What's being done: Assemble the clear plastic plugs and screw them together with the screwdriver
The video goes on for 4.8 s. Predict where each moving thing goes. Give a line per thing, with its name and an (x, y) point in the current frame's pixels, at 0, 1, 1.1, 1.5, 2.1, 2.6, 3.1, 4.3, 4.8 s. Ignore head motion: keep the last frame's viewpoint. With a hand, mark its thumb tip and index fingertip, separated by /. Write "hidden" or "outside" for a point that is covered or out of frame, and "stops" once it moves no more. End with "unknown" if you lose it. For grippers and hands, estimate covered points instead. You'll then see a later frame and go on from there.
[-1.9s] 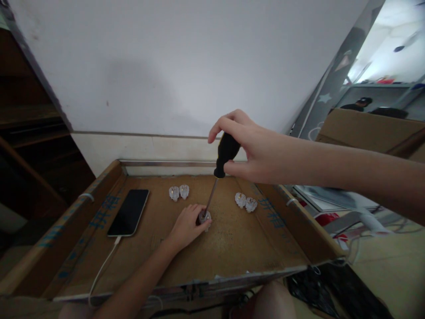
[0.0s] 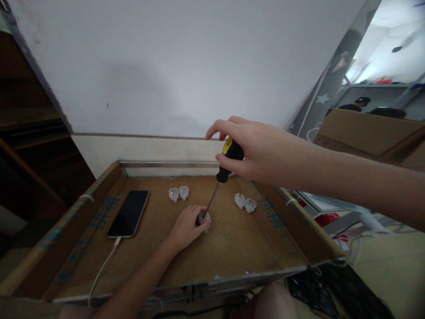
black and yellow screwdriver: (222, 176) (220, 176) (221, 177) (219, 179) (223, 177) (225, 173) (245, 161) (236, 225) (236, 225)
left hand: (208, 221)/(207, 212) (208, 221)/(208, 212) (208, 221)/(207, 212) (209, 221)/(207, 212) (208, 221)/(208, 212) (208, 220)/(207, 209) (195, 207)/(197, 200) (204, 231)/(205, 218) (203, 229)/(203, 216)
right hand: (217, 161)/(209, 138) (220, 163)/(209, 146) (217, 165)/(211, 141) (216, 164)/(212, 147) (221, 164)/(210, 149) (225, 158)/(214, 144) (255, 144)/(248, 128) unknown

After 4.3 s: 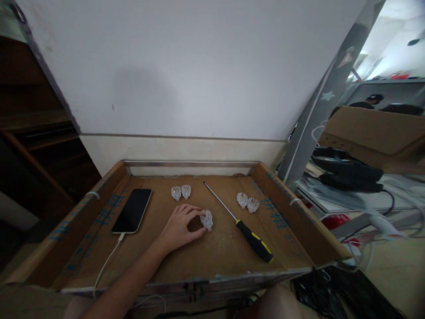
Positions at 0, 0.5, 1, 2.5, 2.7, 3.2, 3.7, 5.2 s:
clear plastic plug cover: (207, 220) (207, 220) (207, 220) (200, 218) (199, 216) (199, 220) stops
clear plastic plug base with prongs: (207, 222) (208, 223) (207, 223) (203, 218) (209, 215) (204, 201) hidden (203, 203)
left hand: (205, 229)/(206, 217) (204, 227)/(205, 214) (207, 234)/(207, 207) (204, 229)/(199, 196) (202, 229)/(198, 197) (196, 206)/(197, 197) (199, 202)/(200, 195) (196, 201)/(196, 200)

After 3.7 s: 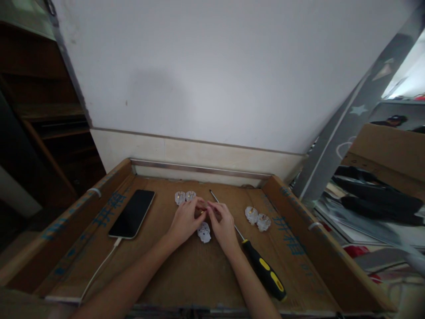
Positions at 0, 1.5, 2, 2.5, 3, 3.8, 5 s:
clear plastic plug base with prongs: hidden (209, 214) (211, 217) (213, 211) (217, 210) (212, 207) (218, 208)
left hand: (205, 212)/(206, 204) (202, 211)/(202, 209) (201, 211)/(204, 210) (200, 207)/(203, 202) (203, 213)/(202, 213) (204, 211)/(205, 212) (209, 212)/(209, 207)
right hand: (210, 207)/(207, 203) (212, 208)/(206, 204) (213, 208)/(207, 205) (216, 207)/(211, 203) (218, 207)/(216, 200) (211, 212)/(212, 200) (222, 205)/(223, 197)

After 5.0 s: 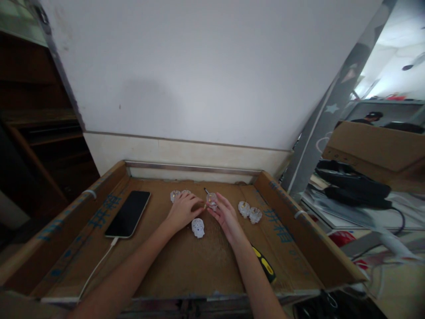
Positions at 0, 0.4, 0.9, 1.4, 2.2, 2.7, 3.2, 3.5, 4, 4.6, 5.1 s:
clear plastic plug cover: (198, 228) (198, 228) (198, 228) (198, 228) (198, 228) (198, 228) (198, 228) (197, 219) (196, 211) (196, 208) (196, 205)
clear plastic plug base with prongs: (212, 203) (211, 200) (209, 199) (207, 203) (207, 204) (208, 206) (211, 203) (209, 203) (201, 210) (201, 208) (198, 207)
small brass plug prong: hidden (204, 207) (204, 197) hidden hidden hidden hidden hidden hidden hidden hidden
left hand: (203, 208)/(203, 204) (202, 208)/(201, 207) (201, 199)/(201, 198) (203, 203)/(206, 201) (205, 202)/(209, 199) (205, 202)/(208, 197) (205, 244)/(202, 214) (201, 231)/(198, 212) (196, 220)/(197, 203) (195, 219)/(198, 199) (199, 208)/(199, 200)
right hand: (215, 200)/(217, 193) (214, 199)/(215, 192) (209, 205)/(212, 193) (206, 207)/(208, 195) (207, 207)/(208, 195) (212, 203)/(210, 196) (215, 202)/(212, 197) (214, 201)/(212, 196) (201, 207)/(200, 201) (202, 207)/(200, 199) (201, 208)/(200, 197)

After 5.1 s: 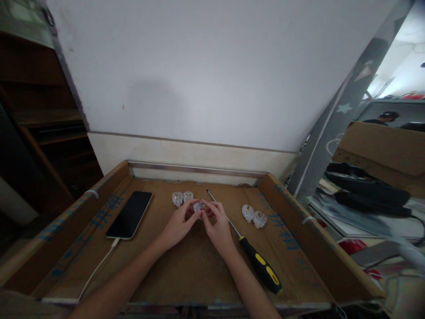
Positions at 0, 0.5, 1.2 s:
left hand: (201, 211)/(202, 203) (195, 204)/(197, 199) (197, 209)/(199, 201)

